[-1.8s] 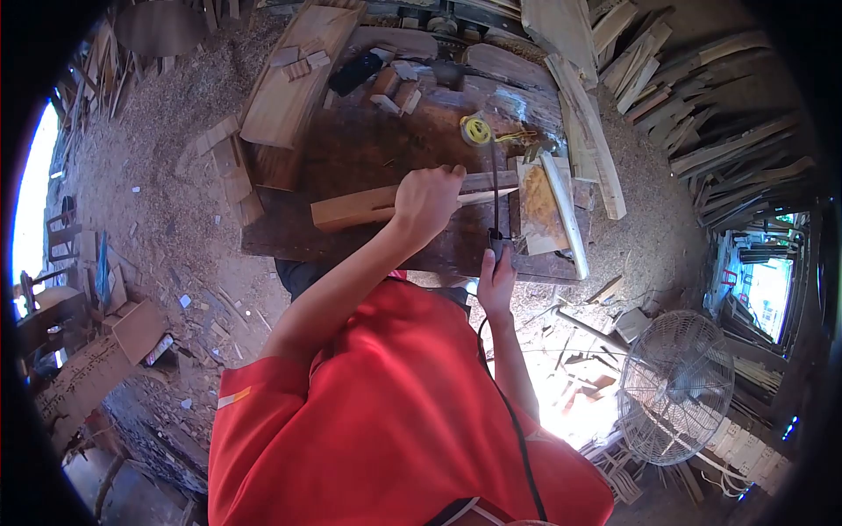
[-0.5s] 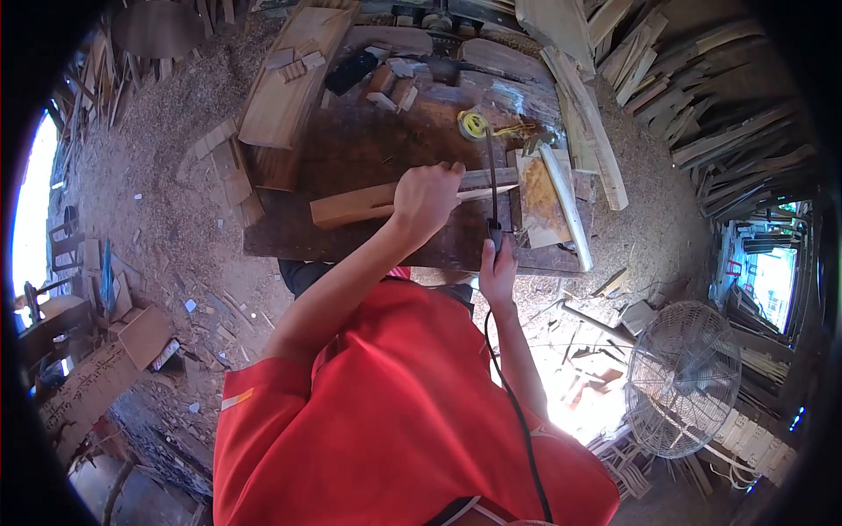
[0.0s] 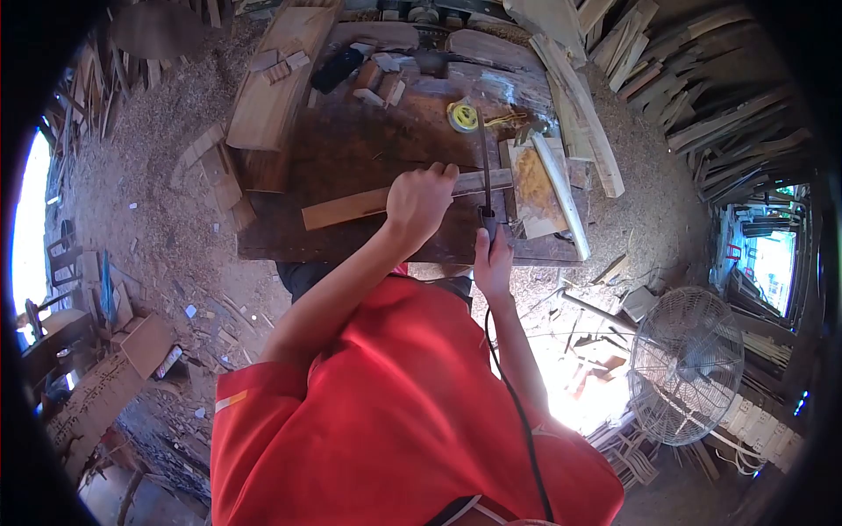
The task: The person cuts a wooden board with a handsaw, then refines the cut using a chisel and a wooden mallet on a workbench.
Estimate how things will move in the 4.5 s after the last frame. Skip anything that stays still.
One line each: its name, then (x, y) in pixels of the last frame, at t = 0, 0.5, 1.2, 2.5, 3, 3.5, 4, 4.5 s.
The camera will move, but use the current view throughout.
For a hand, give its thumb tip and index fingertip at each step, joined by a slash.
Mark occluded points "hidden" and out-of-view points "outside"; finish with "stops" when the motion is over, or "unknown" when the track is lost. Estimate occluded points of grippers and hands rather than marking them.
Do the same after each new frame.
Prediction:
wooden board with a dark end strip: (405, 197) (404, 192) (399, 182) (404, 183) (401, 184) (406, 188) (399, 177) (394, 167)
narrow handsaw with a black handle: (487, 184) (488, 209) (483, 195) (486, 208) (480, 209) (476, 187) (477, 197) (466, 178)
left hand: (451, 200)/(445, 180) (451, 195)/(442, 173) (446, 177)/(430, 148) (449, 188)/(435, 161) (449, 186)/(434, 159) (452, 193)/(439, 168) (446, 181)/(434, 150) (437, 170)/(418, 140)
right hand: (481, 232)/(483, 223) (482, 252)/(488, 238) (479, 235)/(485, 224) (483, 241)/(488, 233) (477, 239)/(482, 231) (474, 232)/(481, 223) (473, 227)/(481, 219) (466, 220)/(476, 214)

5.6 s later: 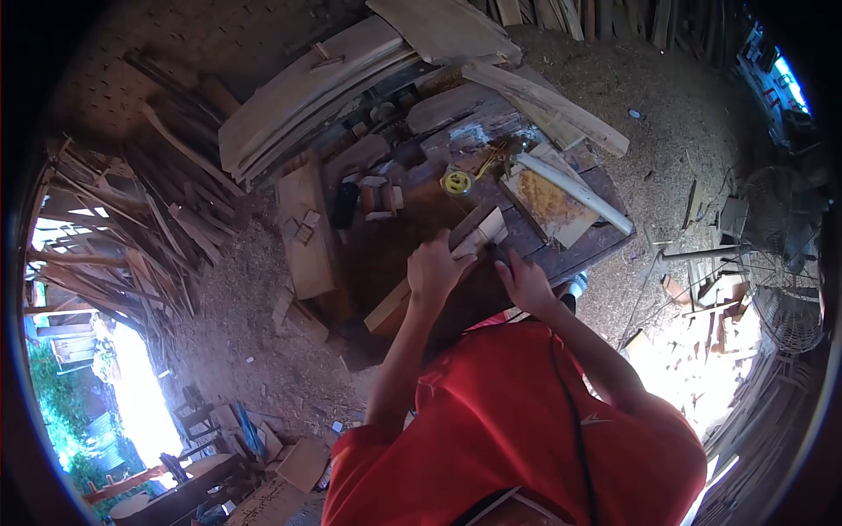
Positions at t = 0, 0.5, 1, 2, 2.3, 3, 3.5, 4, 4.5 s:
narrow handsaw with a black handle: (492, 243) (500, 248) (495, 242) (507, 259) (502, 250) (517, 261) (507, 247) (506, 241) (504, 235)
right hand: (503, 270)/(510, 259) (516, 274)/(522, 261) (503, 264)/(508, 251) (517, 276)/(526, 266) (512, 275)/(521, 263) (528, 286)/(533, 269) (514, 270)/(522, 261) stops

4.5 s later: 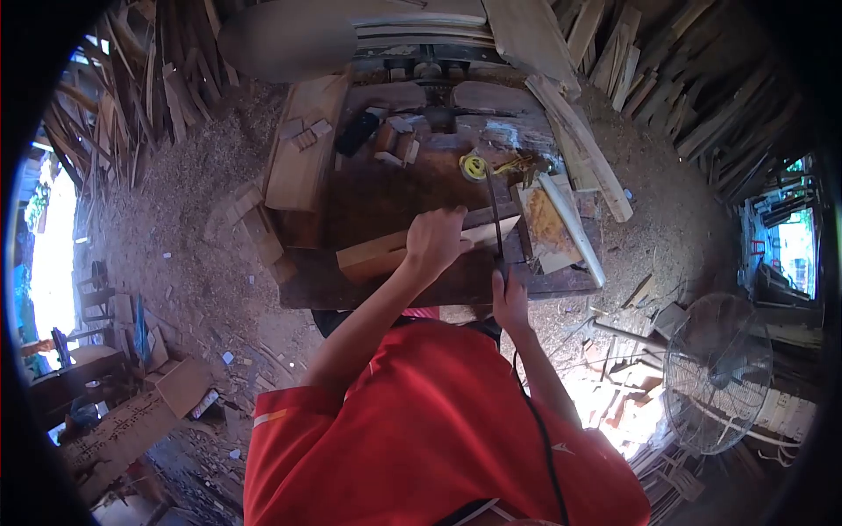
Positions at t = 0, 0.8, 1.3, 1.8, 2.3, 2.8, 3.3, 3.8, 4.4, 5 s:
narrow handsaw with a black handle: (499, 235) (500, 234) (501, 240) (498, 220) (501, 247) (500, 231) (502, 243) (502, 256) (501, 245) (500, 241)

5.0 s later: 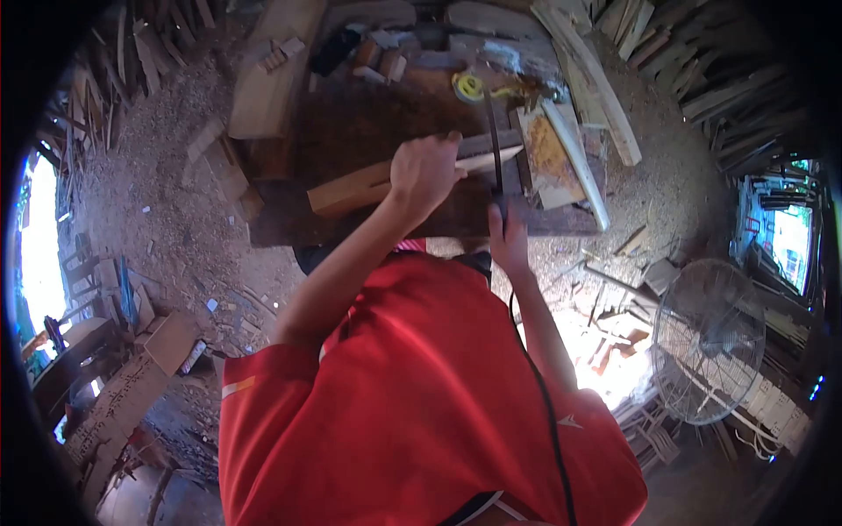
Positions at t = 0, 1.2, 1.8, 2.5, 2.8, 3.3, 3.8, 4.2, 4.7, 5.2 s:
wooden board with a dark end strip: (413, 175) (415, 177) (415, 173) (415, 157) (429, 144) (377, 128) (335, 151) (326, 150) (368, 167) (422, 152)
narrow handsaw with a black handle: (497, 168) (494, 166) (492, 167) (582, 178) (574, 168) (518, 131) (501, 135) (500, 128) (501, 133) (511, 134)
left hand: (466, 172)/(452, 148) (462, 176)/(449, 154) (464, 175)/(447, 150) (457, 162)/(433, 132) (454, 144)/(427, 122) (350, 134)/(334, 118) (282, 182)/(246, 139) (222, 111)/(226, 97) (292, 162)/(278, 148) (371, 204)/(342, 188)
right hand: (493, 208)/(499, 191) (492, 199)/(496, 187) (489, 202)/(496, 190) (557, 212)/(545, 216) (552, 198)/(538, 205) (504, 167)/(493, 172) (495, 165)/(488, 170) (495, 163)/(489, 166) (494, 164)/(491, 161) (497, 164)/(489, 176)

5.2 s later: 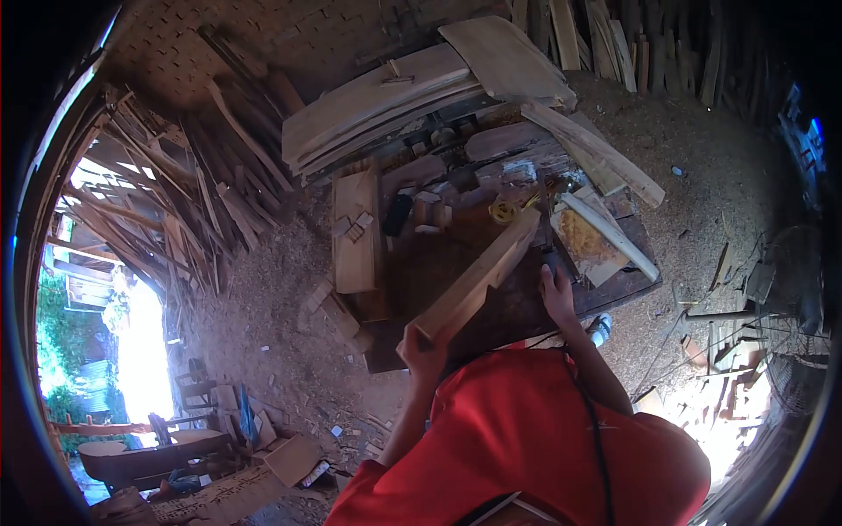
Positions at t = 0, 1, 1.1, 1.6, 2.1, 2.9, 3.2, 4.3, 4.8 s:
wooden board with a dark end strip: (475, 280) (499, 265) (499, 264) (498, 259) (507, 260) (509, 258) (507, 259) (503, 262) (500, 264)
narrow handsaw with a black handle: (545, 237) (538, 255) (514, 272) (516, 284) (520, 286) (516, 293) (511, 291) (504, 281) (518, 297)
left hand: (448, 326)/(425, 319) (495, 293)/(478, 284) stops
right hand: (542, 266)/(541, 278) (538, 285)/(546, 274) (526, 296)/(534, 279) (529, 312)/(539, 297) (534, 316)/(543, 295) (527, 313)/(541, 298) (520, 313)/(534, 295) (517, 309)/(526, 298) (535, 321)/(539, 307)

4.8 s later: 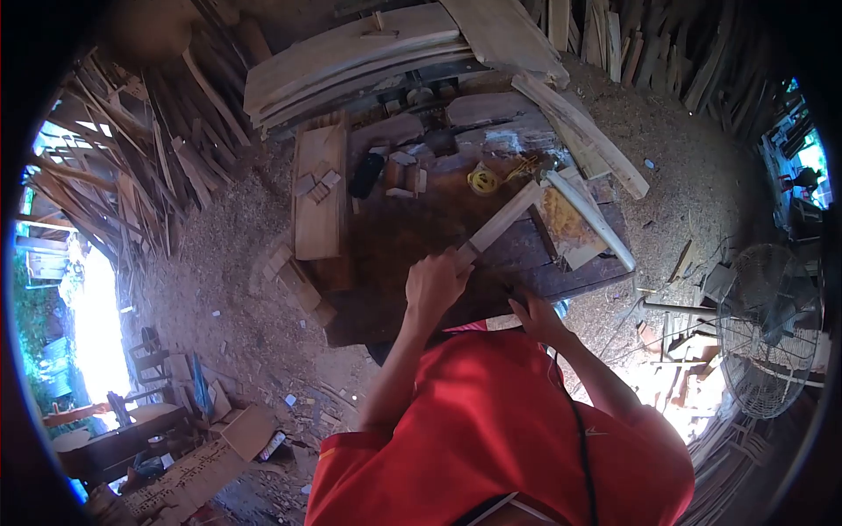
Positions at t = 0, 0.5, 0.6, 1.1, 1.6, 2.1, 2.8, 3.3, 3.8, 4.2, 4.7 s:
narrow handsaw with a black handle: (493, 274) (478, 256) (487, 267) (484, 267) (482, 264) (479, 256) (482, 254) (496, 270) (479, 243) (489, 250) (495, 257)
right hand: (511, 301)/(514, 285) (496, 287)/(502, 274) (504, 299)/(508, 281) (501, 301)/(507, 286) (498, 300)/(501, 283) (494, 289)/(495, 277) (495, 294)/(499, 284) (500, 297)/(504, 296) (490, 283)/(497, 275) (494, 289)/(500, 283) (502, 297)/(507, 286)

